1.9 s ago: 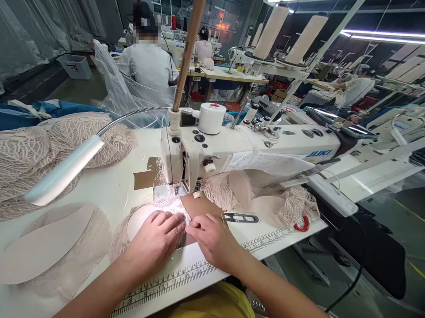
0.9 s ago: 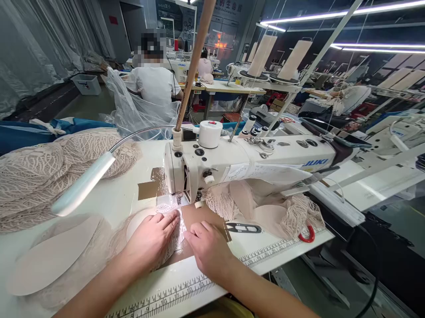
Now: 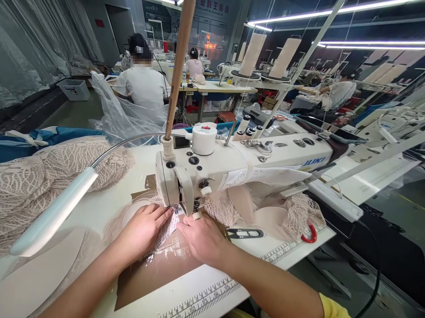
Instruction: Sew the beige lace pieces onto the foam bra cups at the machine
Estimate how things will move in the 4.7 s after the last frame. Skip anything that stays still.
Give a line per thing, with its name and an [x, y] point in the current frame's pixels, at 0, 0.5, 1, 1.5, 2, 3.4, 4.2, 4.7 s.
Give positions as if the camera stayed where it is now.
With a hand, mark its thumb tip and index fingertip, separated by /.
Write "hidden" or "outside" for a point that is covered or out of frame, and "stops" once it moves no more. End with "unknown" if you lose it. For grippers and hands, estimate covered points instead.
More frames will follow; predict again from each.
foam bra cup with beige lace: [136, 216] [136, 211] [134, 208] [159, 255] [161, 257] [150, 248] [151, 235] [150, 229]
left hand: [160, 224]/[172, 220] [165, 223]/[179, 218] [160, 219]/[172, 215] [166, 231]/[169, 227] [166, 237]/[176, 223] [156, 234]/[162, 229] [155, 219]/[155, 214] [150, 216]/[153, 210]
right hand: [191, 233]/[185, 236] [189, 231]/[175, 219] [189, 225]/[176, 222] [189, 222]/[183, 224] [186, 227]/[180, 225] [186, 233]/[186, 237] [190, 227]/[181, 223] [190, 228]/[180, 222]

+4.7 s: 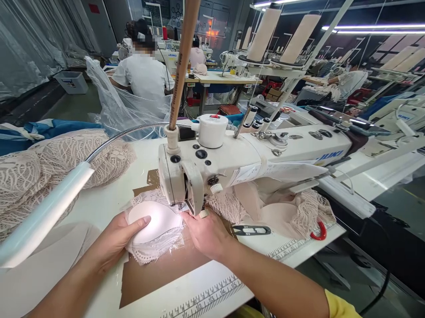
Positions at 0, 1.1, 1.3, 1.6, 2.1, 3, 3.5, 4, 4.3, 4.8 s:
foam bra cup with beige lace: [153, 226] [150, 219] [150, 218] [145, 213] [143, 215] [144, 215] [144, 212] stops
right hand: [195, 225]/[184, 219] [196, 219]/[187, 215] [193, 226]/[181, 221] [193, 231]/[184, 228] [193, 226]/[182, 217] [192, 230]/[183, 229] [191, 236]/[185, 237] [193, 233]/[188, 235] [195, 228]/[186, 227] [194, 229]/[185, 225]

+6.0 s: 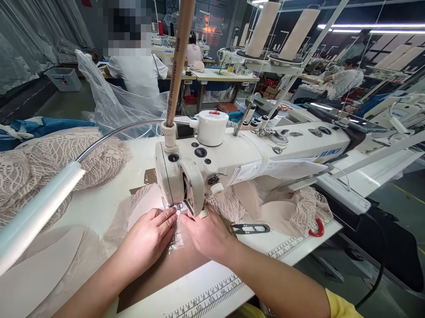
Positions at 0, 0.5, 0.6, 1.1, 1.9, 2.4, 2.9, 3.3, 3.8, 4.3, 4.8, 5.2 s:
foam bra cup with beige lace: [141, 208] [136, 196] [135, 196] [121, 194] [123, 200] stops
foam bra cup with beige lace: [41, 267] [41, 267] [41, 267] [41, 267] [151, 294] [163, 253] [170, 255] [164, 254] [160, 250] [158, 249] [156, 248] [153, 244]
left hand: [174, 227]/[179, 222] [164, 213]/[165, 213] [163, 213]/[164, 212] [143, 210]/[145, 193] [134, 296]/[145, 248] [167, 219]/[168, 216] [176, 234]/[179, 225] [173, 229]/[176, 213] [166, 224]/[175, 218] [166, 228]/[177, 221] [166, 235]/[185, 223] [163, 229]/[182, 216]
right hand: [193, 225]/[182, 220] [192, 222]/[180, 217] [192, 221]/[180, 217] [191, 221]/[179, 218] [188, 233]/[184, 238] [183, 241]/[187, 238] [186, 232]/[185, 227] [186, 226]/[182, 221] [195, 219]/[194, 226] [194, 227]/[189, 231] [192, 224]/[184, 225] [191, 224]/[183, 220]

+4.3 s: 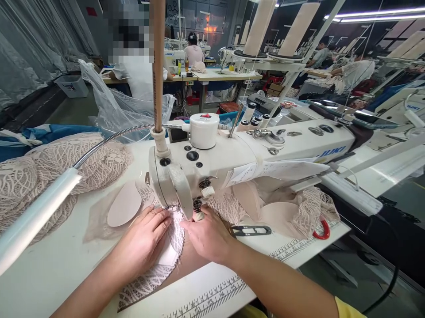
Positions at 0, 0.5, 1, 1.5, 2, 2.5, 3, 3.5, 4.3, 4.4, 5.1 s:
foam bra cup with beige lace: [159, 250] [157, 249] [154, 245] [153, 245] [150, 240] [150, 241] [152, 240] [151, 234] [152, 235] [152, 235] [152, 230]
left hand: [165, 230]/[176, 222] [165, 236]/[184, 224] [163, 230]/[181, 217] [164, 230]/[179, 220] unknown
right hand: [193, 228]/[189, 233] [191, 225]/[183, 226] [191, 225]/[182, 222] [190, 223]/[181, 221] [177, 252]/[181, 248] [179, 248]/[178, 240] [177, 250]/[178, 241] [179, 247]/[184, 244] [192, 225]/[179, 214] [192, 225]/[179, 215] [192, 224]/[181, 219]

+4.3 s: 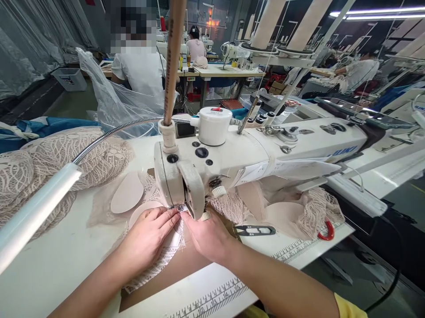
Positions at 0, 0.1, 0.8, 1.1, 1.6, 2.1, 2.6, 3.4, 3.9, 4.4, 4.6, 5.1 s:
foam bra cup with beige lace: [153, 233] [152, 233] [153, 228] [150, 223] [148, 217] [152, 219] [152, 221] [149, 214] stops
left hand: [167, 227]/[181, 215] [167, 227]/[182, 216] [168, 223]/[180, 219] [170, 222]/[177, 219] [172, 237]/[179, 223] [162, 249]/[156, 258] [160, 246]/[156, 260] [171, 230]/[181, 222] [172, 227]/[182, 218] [172, 226]/[177, 221] [173, 228]/[174, 222] [170, 233]/[169, 237]
right hand: [195, 224]/[182, 213] [195, 224]/[182, 213] [195, 223]/[184, 217] [192, 220]/[180, 212] [193, 226]/[185, 225] [190, 248]/[181, 250] [189, 249]/[181, 251] [193, 234]/[186, 232] [195, 230]/[184, 225] [196, 232]/[185, 227] [197, 235]/[186, 232] [195, 243]/[185, 243]

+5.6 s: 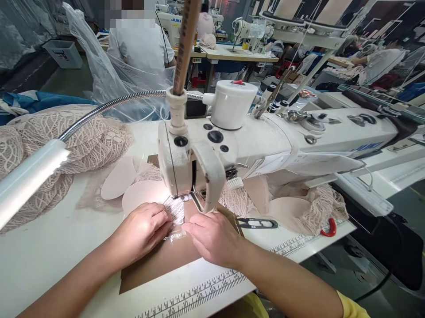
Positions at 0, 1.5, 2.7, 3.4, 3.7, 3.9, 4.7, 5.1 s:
foam bra cup with beige lace: [147, 200] [148, 200] [146, 192] [142, 187] [139, 188] [143, 211] [145, 214] [146, 214]
left hand: [171, 221]/[166, 229] [175, 230]/[180, 227] [174, 217]/[183, 212] [171, 208]/[174, 209] [171, 217]/[167, 209] [169, 222]/[172, 214] [180, 218]/[184, 205] [179, 222]/[186, 209]
right hand: [195, 232]/[187, 233] [194, 234]/[187, 234] [197, 223]/[188, 220] [199, 215]/[184, 203] [197, 213]/[184, 204] [197, 213]/[186, 207] [191, 218]/[188, 219] [196, 216]/[190, 216]

